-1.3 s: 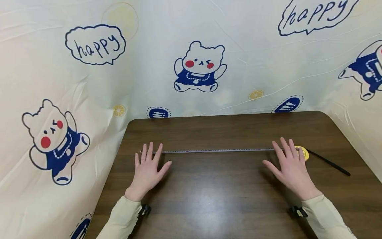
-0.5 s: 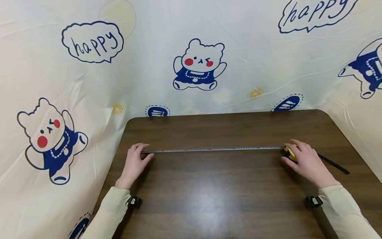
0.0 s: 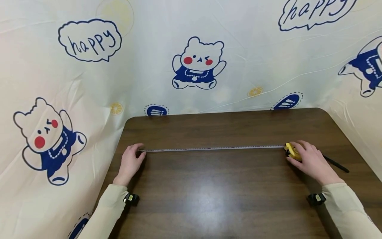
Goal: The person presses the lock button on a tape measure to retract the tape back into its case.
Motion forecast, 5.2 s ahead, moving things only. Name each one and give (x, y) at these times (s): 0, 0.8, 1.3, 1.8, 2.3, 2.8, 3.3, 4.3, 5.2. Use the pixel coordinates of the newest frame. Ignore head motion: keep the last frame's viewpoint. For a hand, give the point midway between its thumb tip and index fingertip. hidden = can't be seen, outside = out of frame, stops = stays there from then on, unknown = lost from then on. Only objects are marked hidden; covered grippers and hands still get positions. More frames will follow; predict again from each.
yellow tape measure: (293, 152) (294, 152) (296, 153) (300, 151) (301, 152) (302, 152) (301, 153) (295, 154) (291, 155)
left hand: (138, 149) (135, 153) (134, 153) (134, 153) (135, 153) (136, 153) (137, 152) (142, 152) (147, 152)
right hand: (284, 152) (285, 152) (286, 157) (290, 158) (291, 158) (294, 161) (292, 153) (285, 154) (281, 155)

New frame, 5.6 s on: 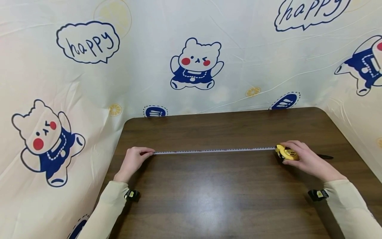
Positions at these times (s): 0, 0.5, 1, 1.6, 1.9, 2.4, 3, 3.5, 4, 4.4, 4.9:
yellow tape measure: (287, 154) (284, 154) (282, 154) (279, 155) (278, 155) (276, 155) (273, 155) (272, 156) (270, 156) (268, 157) (266, 156)
left hand: (148, 152) (149, 152) (151, 152) (154, 153) (155, 153) (157, 153) (160, 153) (162, 153) (164, 154) (165, 154) (167, 153)
right hand: (277, 154) (274, 155) (271, 155) (269, 156) (268, 156) (266, 156) (264, 155) (262, 156) unknown

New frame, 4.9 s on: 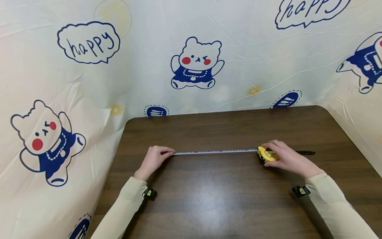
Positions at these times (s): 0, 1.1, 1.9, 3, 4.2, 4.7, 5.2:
yellow tape measure: (268, 155) (263, 156) (258, 156) (253, 156) (247, 155) (245, 155) (244, 156)
left hand: (168, 153) (172, 153) (175, 153) (179, 152) (183, 151) (185, 151) (187, 151)
right hand: (258, 156) (254, 157) (249, 156) (242, 156) (237, 156) unknown

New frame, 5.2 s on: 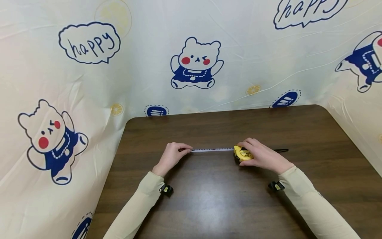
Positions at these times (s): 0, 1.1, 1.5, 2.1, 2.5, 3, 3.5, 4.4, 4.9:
yellow tape measure: (243, 155) (240, 155) (238, 155) (237, 157) (236, 158) (234, 158) (231, 159) (227, 161) (227, 162)
left hand: (186, 150) (190, 150) (192, 151) (195, 152) (198, 152) (201, 153) (204, 154) (211, 155) (212, 155)
right hand: (233, 156) (230, 156) (229, 157) (227, 157) (225, 158) (224, 159) (221, 160) (218, 164) (217, 165)

